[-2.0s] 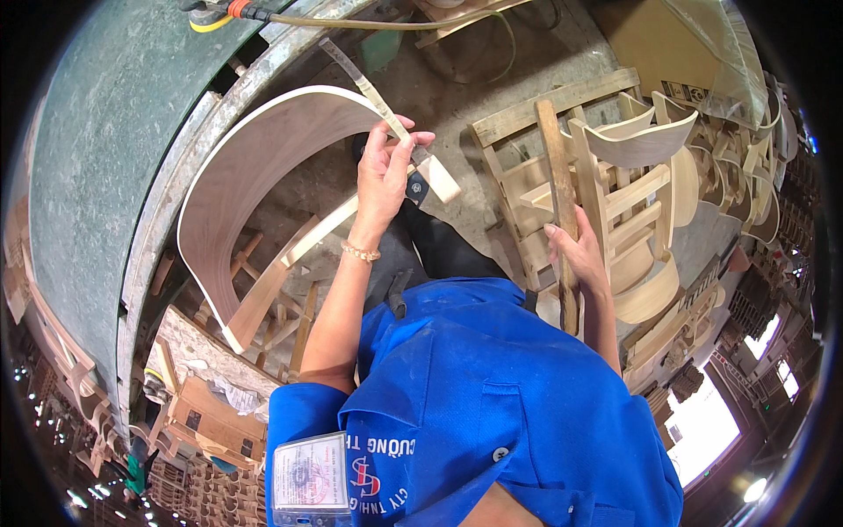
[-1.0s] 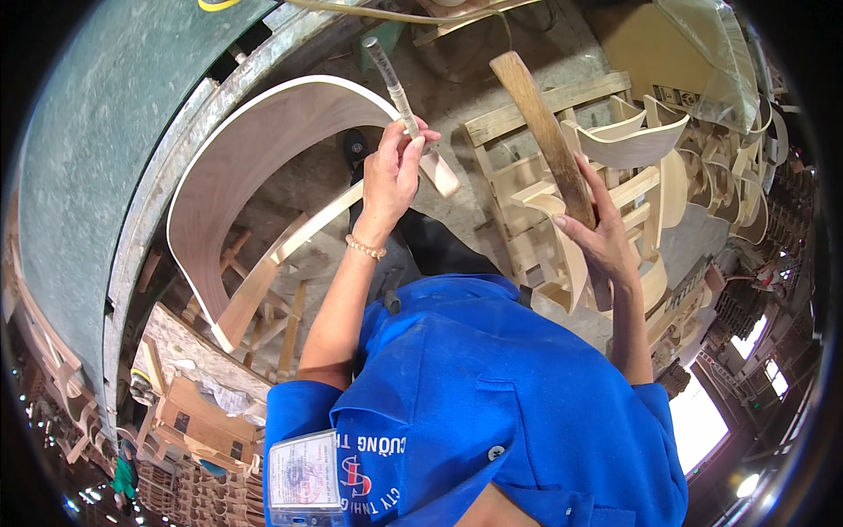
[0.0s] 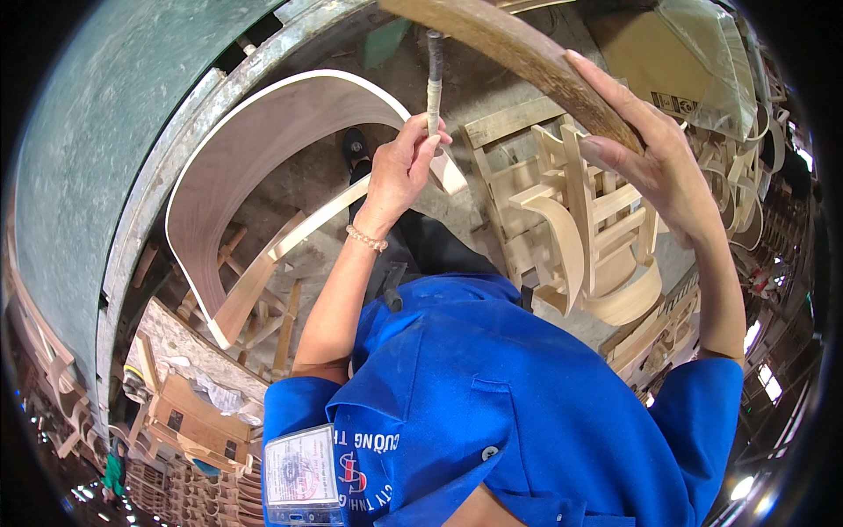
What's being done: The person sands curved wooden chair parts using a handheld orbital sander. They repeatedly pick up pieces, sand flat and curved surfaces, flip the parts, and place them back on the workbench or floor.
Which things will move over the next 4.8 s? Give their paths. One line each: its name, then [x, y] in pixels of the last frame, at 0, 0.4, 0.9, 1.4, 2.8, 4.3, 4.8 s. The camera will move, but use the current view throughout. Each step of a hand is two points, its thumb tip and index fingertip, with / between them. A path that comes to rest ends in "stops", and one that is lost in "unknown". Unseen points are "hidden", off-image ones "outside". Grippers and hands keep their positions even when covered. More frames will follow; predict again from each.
chisel with taped metal shaft: [433, 92] [431, 93] [347, 95] [351, 87] [421, 99] [192, 236] [197, 235]
curved brown wooden stick: [540, 66] [539, 76] [610, 128] [603, 151] [526, 84] [317, 225] [298, 204]
left hand: [435, 135]/[437, 123] [437, 136]/[439, 125] [386, 130]/[387, 117] [398, 130]/[403, 118] [438, 137]/[441, 126] [190, 304]/[191, 286] [191, 304]/[194, 287]
right hand: [604, 137]/[585, 53] [604, 162]/[585, 72] [606, 165]/[623, 102] [598, 215]/[616, 148] [605, 174]/[584, 87] [283, 319]/[297, 250] [261, 284]/[276, 225]

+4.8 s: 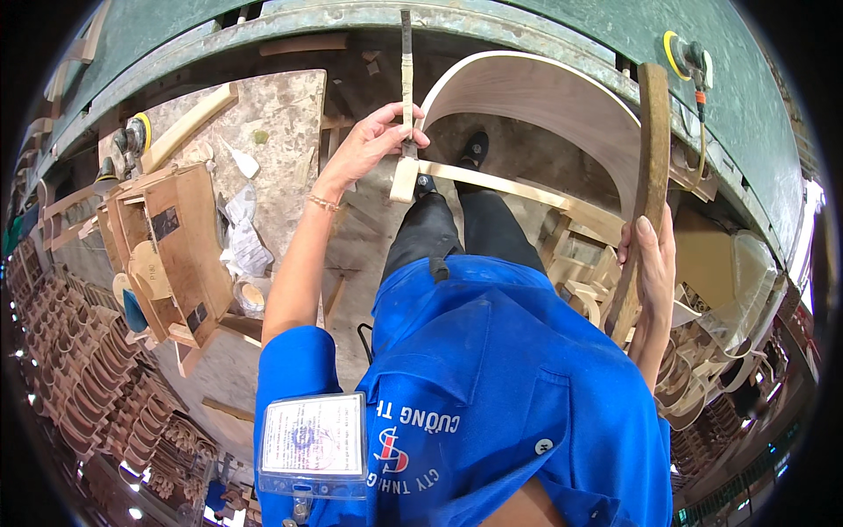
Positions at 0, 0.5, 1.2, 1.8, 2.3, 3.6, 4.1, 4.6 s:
chisel with taped metal shaft: [407, 84] [426, 92] [427, 102] [444, 101] hidden outside stops
curved brown wooden stick: [651, 198] [631, 163] [669, 93] [580, 110] [518, 44] outside stops
wooden chair frame with curved backrest: [540, 119] [540, 119] [540, 119] [540, 119] [518, 115] [531, 138] [706, 230] hidden
left hand: [411, 125]/[423, 117] [416, 134]/[429, 126] [412, 144]/[425, 137] [439, 128]/[454, 112] [400, 163]/[400, 156] [414, 114]/[409, 128] [566, 99]/[541, 121] unknown
right hand: [643, 215]/[641, 194] [624, 193]/[634, 154] [645, 91]/[654, 34] [582, 124]/[553, 134] outside [636, 174]/[605, 182] [717, 461]/[718, 439] unknown

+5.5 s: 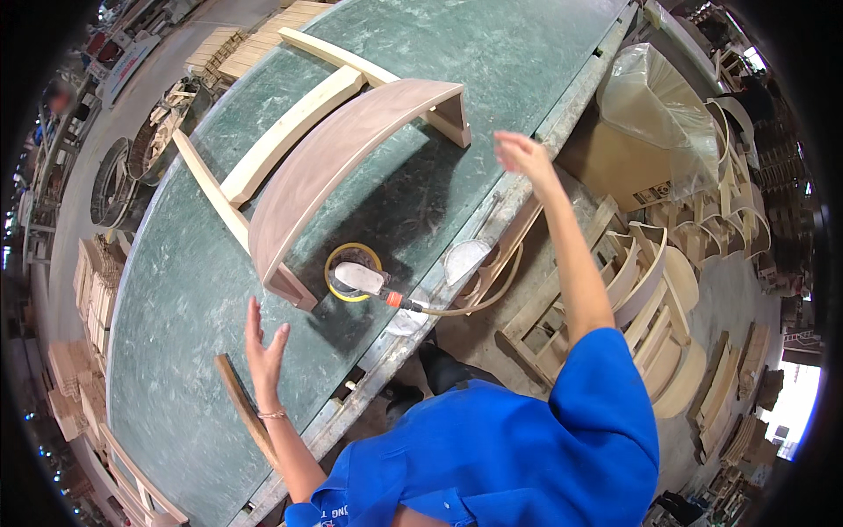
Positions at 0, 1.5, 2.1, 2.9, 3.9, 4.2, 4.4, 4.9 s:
folded white sandpaper disc: [465, 260] [465, 260] [380, 300] [298, 290] [296, 297] [328, 278] [326, 276] [343, 318]
left hand: [285, 326]/[250, 296] [324, 350]/[306, 334] [292, 365]/[276, 352] [296, 365]/[279, 349] [298, 364]/[280, 346] [299, 364]/[280, 345] [303, 363]/[282, 345] [311, 355]/[286, 339]
right hand: [503, 143]/[496, 134] [465, 257]/[465, 235] [391, 313]/[373, 300] [319, 311]/[299, 288] [320, 313]/[302, 293] [320, 289]/[324, 287] [314, 278]/[322, 289] [351, 317]/[361, 320]

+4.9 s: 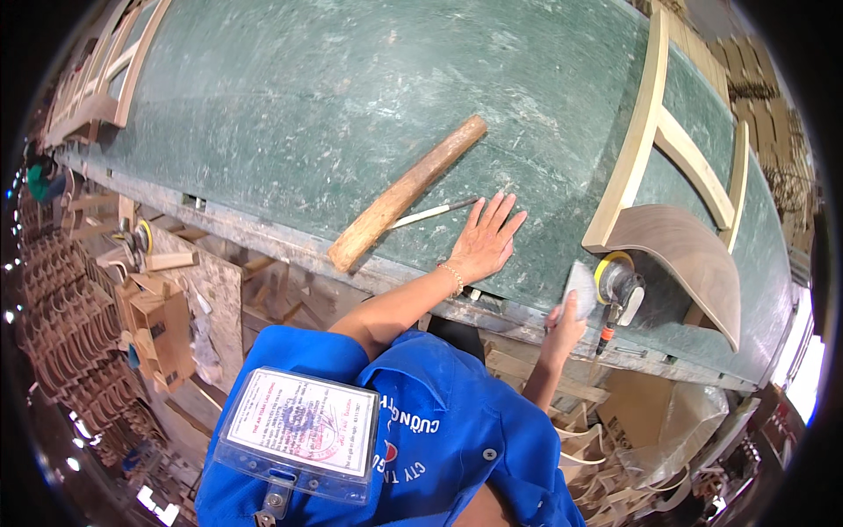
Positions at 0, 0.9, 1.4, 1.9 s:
curved brown wooden stick: [406, 192] [361, 191] [291, 211] [296, 214]
folded white sandpaper disc: [580, 289] [575, 271] [557, 273] [468, 245]
left hand: [508, 243]/[524, 214] [376, 193]/[361, 174] [330, 194]/[292, 173] [366, 257]/[344, 232]
right hand: [575, 290]/[568, 295] [572, 269]/[569, 277] [560, 271]/[554, 274] [535, 266]/[543, 249]

